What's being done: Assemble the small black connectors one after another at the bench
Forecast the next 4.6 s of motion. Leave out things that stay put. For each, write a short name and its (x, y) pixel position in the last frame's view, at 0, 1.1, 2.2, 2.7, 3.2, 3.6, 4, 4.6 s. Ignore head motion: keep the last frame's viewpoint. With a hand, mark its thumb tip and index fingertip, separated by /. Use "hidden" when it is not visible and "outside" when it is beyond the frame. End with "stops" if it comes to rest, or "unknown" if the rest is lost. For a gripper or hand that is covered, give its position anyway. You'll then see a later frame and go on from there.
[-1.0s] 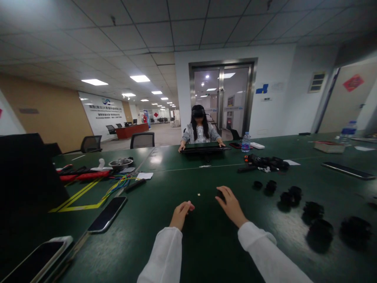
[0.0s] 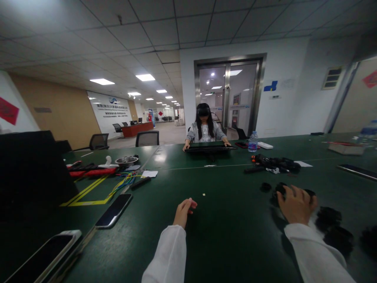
black threaded connector body: (340, 239) (340, 239) (340, 239) hidden hidden hidden (206, 208) (204, 205)
small black connector: hidden (281, 193) (294, 191) stops
left hand: (190, 198)/(196, 205) (190, 198)/(195, 204) (190, 198)/(195, 204) (190, 197)/(195, 203) (190, 198)/(195, 205) (197, 205)/(199, 208) (204, 217)/(202, 204) (201, 212)/(198, 203)

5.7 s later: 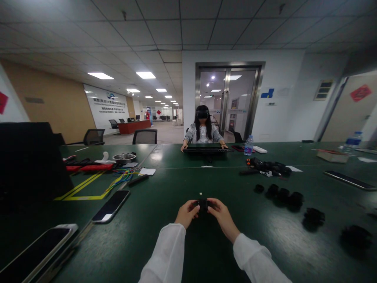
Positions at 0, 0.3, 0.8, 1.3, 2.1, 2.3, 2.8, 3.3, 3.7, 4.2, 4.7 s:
left hand: (200, 206)/(199, 203) (198, 203)/(197, 207) (199, 206)/(198, 200) (200, 208)/(198, 198) (200, 211)/(199, 198) (201, 208)/(199, 203) (200, 204)/(197, 211) (202, 208)/(198, 212) (202, 209)/(199, 213) (201, 208)/(199, 213) (200, 207)/(198, 205)

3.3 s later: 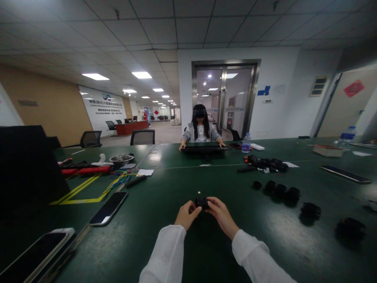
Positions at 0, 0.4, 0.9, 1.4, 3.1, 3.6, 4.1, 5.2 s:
left hand: (200, 207)/(197, 211) (200, 208)/(197, 212) (199, 206)/(198, 212) (199, 206)/(196, 204) (198, 233)/(200, 220) unknown
right hand: (209, 202)/(207, 200) (210, 200)/(207, 200) (210, 200)/(207, 200) (209, 201)/(206, 201) (210, 201)/(210, 198) (211, 201)/(209, 198) (210, 201)/(209, 198) (205, 210)/(204, 202)

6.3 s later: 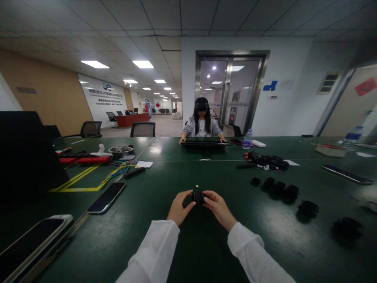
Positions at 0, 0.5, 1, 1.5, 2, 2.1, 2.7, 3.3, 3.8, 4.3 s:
black round connector cap: (194, 196) (193, 196) (193, 197) (191, 199) (192, 199) (194, 197) (194, 197) (193, 204) (194, 197) (193, 198)
left hand: (193, 203)/(193, 191) (192, 198)/(192, 202) (190, 205)/(193, 189) (195, 203)/(194, 195) (189, 196)/(192, 205) (190, 199)/(193, 199) (193, 203)/(194, 192) (191, 198)/(193, 196) (194, 206)/(195, 190) (195, 204)/(193, 194)
right hand: (205, 198)/(205, 194) (203, 204)/(202, 197) (205, 198)/(205, 193) (206, 199)/(204, 194) (205, 200)/(204, 194) (206, 198)/(205, 193) (206, 198)/(205, 194) (203, 207)/(203, 198) (208, 195)/(207, 193) (205, 199)/(204, 194)

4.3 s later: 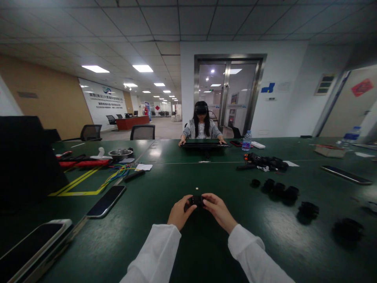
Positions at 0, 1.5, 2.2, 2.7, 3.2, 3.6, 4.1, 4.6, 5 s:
left hand: (194, 206)/(193, 197) (194, 204)/(192, 200) (192, 202)/(190, 194) (196, 207)/(194, 198) (191, 199)/(190, 212) (194, 205)/(193, 209) (193, 207)/(194, 202) (193, 202)/(191, 201) (194, 206)/(193, 196)

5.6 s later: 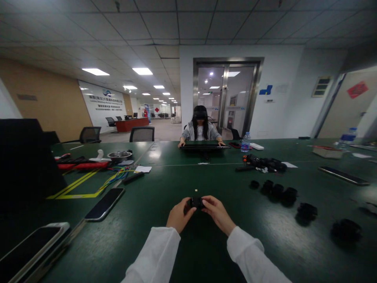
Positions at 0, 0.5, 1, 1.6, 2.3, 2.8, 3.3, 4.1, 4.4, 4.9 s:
left hand: (194, 208)/(192, 200) (193, 204)/(191, 209) (195, 212)/(193, 212) (190, 208)/(196, 195) (192, 206)/(192, 198) (191, 209)/(193, 196) (193, 210)/(193, 197) (194, 211)/(191, 199) (194, 211)/(191, 201) (194, 205)/(189, 212)

